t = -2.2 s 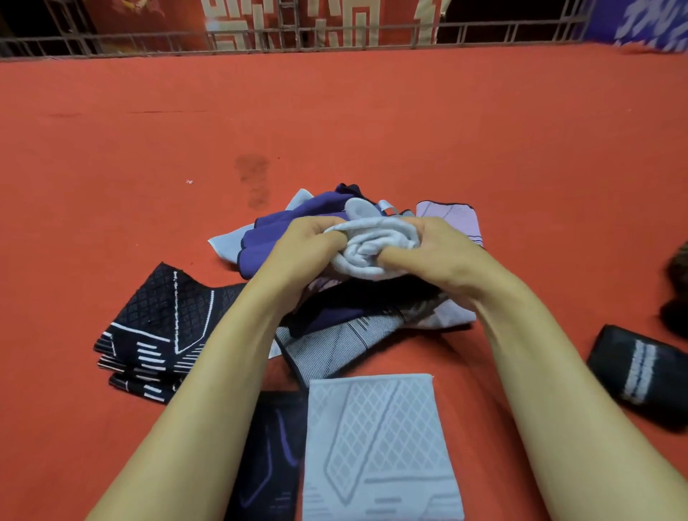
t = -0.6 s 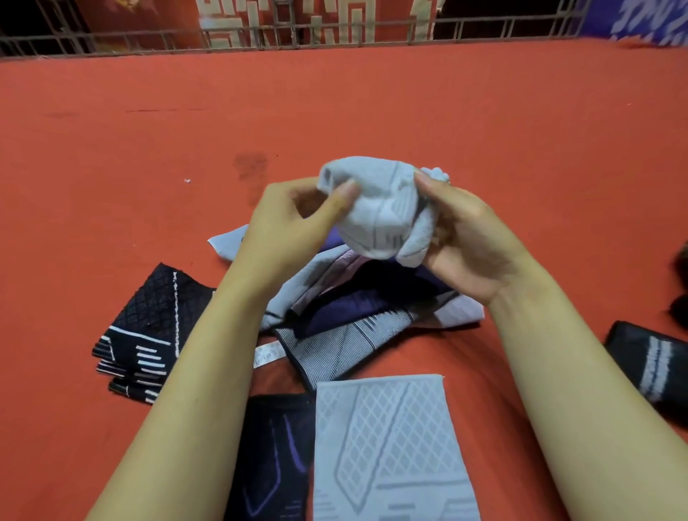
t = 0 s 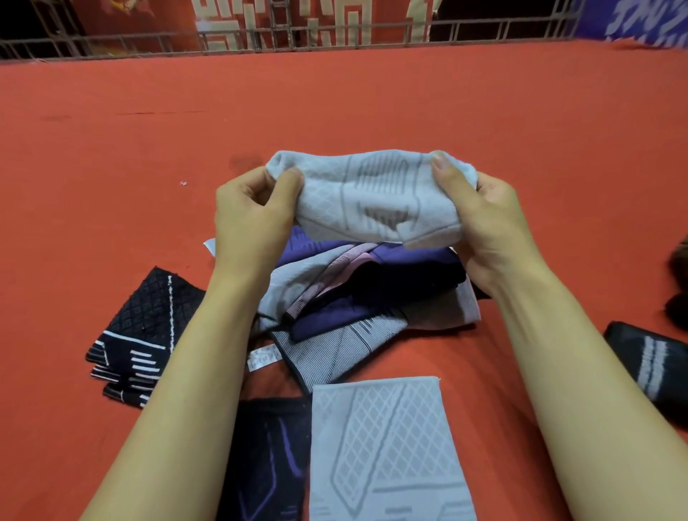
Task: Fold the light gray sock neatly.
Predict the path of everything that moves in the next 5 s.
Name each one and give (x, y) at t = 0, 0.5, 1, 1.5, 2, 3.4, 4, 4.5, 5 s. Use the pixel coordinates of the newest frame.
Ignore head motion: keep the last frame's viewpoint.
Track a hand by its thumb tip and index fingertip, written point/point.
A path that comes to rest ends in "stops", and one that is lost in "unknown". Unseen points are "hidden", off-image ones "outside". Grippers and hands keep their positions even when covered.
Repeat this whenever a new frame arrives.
light gray patterned sock: (374, 198) (384, 213) (377, 207) (365, 219) (345, 224) (354, 298) (332, 307) (337, 282) (370, 264)
left hand: (293, 172)/(293, 203) (296, 168)/(306, 188) (269, 159)/(293, 186) (311, 214)/(320, 215) (276, 192)/(287, 206) (353, 243)/(357, 280) (342, 241)/(347, 257) (319, 216)/(337, 223) (341, 250)/(351, 223)
right hand: (432, 159)/(417, 172) (454, 151)/(433, 181) (456, 158)/(434, 172) (430, 201)/(418, 204) (433, 218)/(422, 220) (375, 226)/(373, 218) (391, 216)/(393, 219) (389, 214)/(376, 233) (396, 220)/(389, 225)

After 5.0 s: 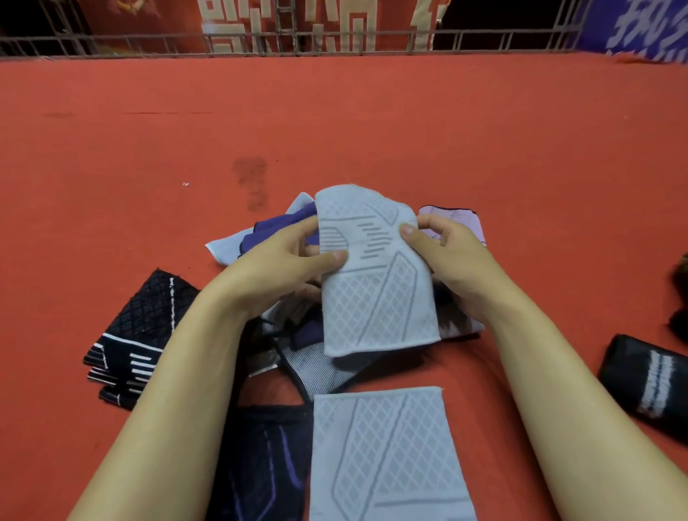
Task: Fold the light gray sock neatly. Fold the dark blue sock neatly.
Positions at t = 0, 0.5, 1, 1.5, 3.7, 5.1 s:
light gray patterned sock: (374, 271) (367, 247) (365, 261) (393, 253) (372, 419) (392, 471)
left hand: (345, 256)/(356, 228) (333, 206)/(330, 208) (342, 192)/(337, 207) (369, 279)/(374, 266) (323, 352)/(320, 353) (338, 283)/(320, 311)
right hand: (401, 227)/(394, 231) (402, 214)/(400, 184) (390, 235)/(383, 228) (413, 190)/(404, 230) (413, 339)/(388, 360) (411, 329)/(429, 360)

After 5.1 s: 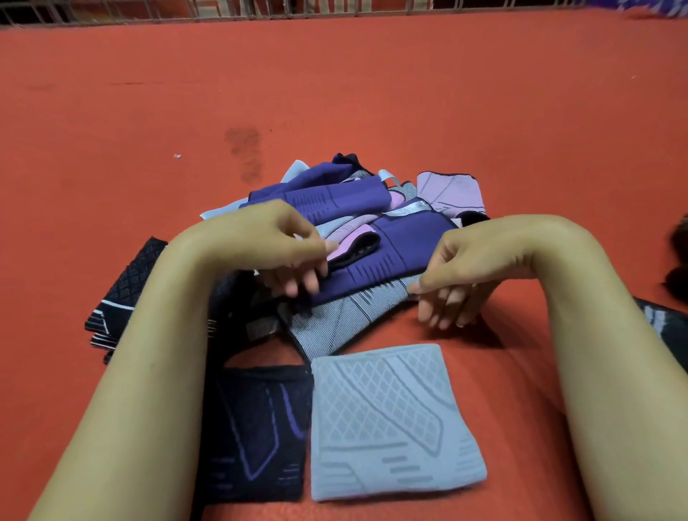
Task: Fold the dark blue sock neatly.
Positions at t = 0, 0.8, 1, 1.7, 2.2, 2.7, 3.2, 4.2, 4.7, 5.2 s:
dark blue sock with purple pattern: (323, 201) (331, 174) (346, 189) (316, 243) (329, 233) (379, 253) (381, 270) (374, 295) (386, 272) (396, 253)
left hand: (335, 246)/(317, 274) (290, 163)/(295, 179) (301, 165)/(317, 177) (361, 233)/(370, 243) (363, 244)/(374, 244) (356, 254)/(352, 235) (369, 255)/(399, 242) (334, 211)/(335, 240) unknown
right hand: (408, 290)/(425, 320) (401, 199)/(401, 192) (401, 184)/(413, 165) (364, 243)/(365, 209) (398, 274)/(395, 237) (418, 271)/(383, 242) (392, 257)/(399, 254) (389, 311)/(341, 277) unknown

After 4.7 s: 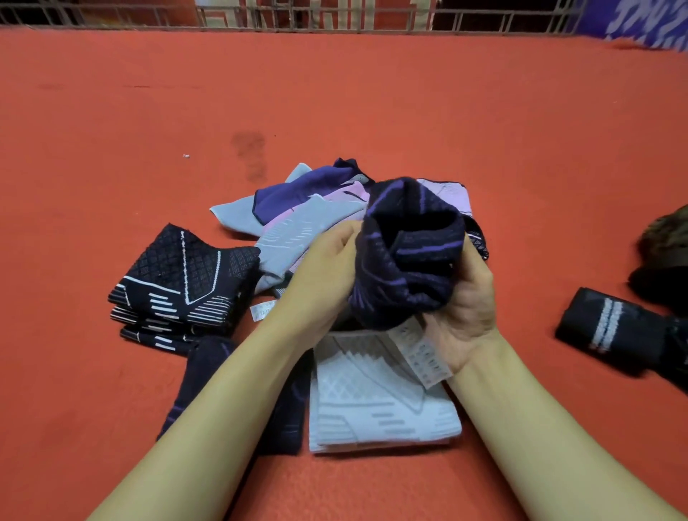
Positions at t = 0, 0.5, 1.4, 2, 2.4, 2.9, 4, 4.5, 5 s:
dark blue sock with purple pattern: (380, 252) (392, 237) (390, 232) (379, 224) (376, 240) (376, 235) (377, 249) (372, 242) (384, 233)

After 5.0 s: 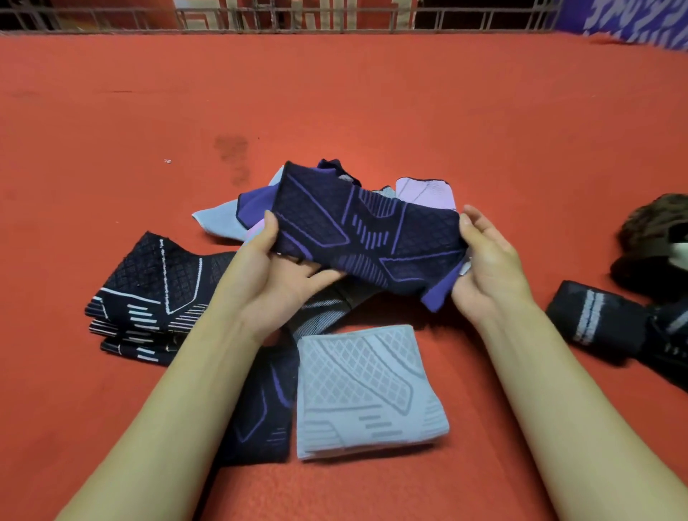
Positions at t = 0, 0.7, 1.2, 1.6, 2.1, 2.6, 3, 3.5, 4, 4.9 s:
dark blue sock with purple pattern: (368, 234) (318, 204) (323, 202) (319, 206) (331, 221) (365, 287) (393, 286) (381, 235) (387, 262) (413, 223)
left hand: (280, 209)/(320, 210) (295, 204)/(329, 200) (284, 204)/(314, 194) (288, 209)/(320, 203) (277, 208)/(302, 205) (312, 207)/(349, 204) (348, 251)/(350, 261) (352, 235)/(354, 197) (362, 257)/(342, 222) (359, 269)/(379, 248)
right hand: (453, 222)/(459, 211) (383, 234)/(361, 239) (403, 256)/(421, 244) (415, 240)/(418, 239) (420, 220)/(389, 246) (429, 195)/(395, 192) (405, 248)/(391, 211) (407, 225)/(418, 219) (405, 225)/(391, 232) (425, 275)/(425, 251)

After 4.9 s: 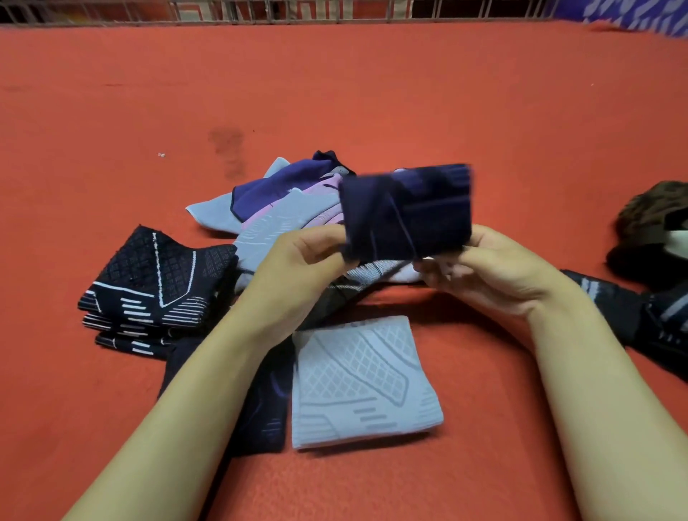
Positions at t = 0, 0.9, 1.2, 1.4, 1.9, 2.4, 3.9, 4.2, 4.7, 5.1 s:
dark blue sock with purple pattern: (406, 213) (494, 372) (493, 381) (476, 382) stops
dark blue sock with purple pattern: (373, 245) (373, 245) (373, 245) (373, 245) (373, 245) (377, 224) (368, 247) (374, 243) (353, 258) hidden
left hand: (353, 260)/(373, 239) (398, 338)/(432, 338) (407, 326)/(423, 315) (382, 301)/(406, 300) (341, 275)/(324, 243) (335, 241)/(337, 237) (352, 244)/(392, 230) (340, 211)/(366, 212) (341, 210)/(359, 221) unknown
right hand: (419, 266)/(419, 241) (471, 333)/(473, 332) (463, 333)/(480, 347) (460, 306)/(486, 313) (431, 256)/(428, 263) (424, 216)/(419, 219) (397, 246)/(375, 231) (389, 252)/(336, 231) (372, 287)/(334, 259) unknown

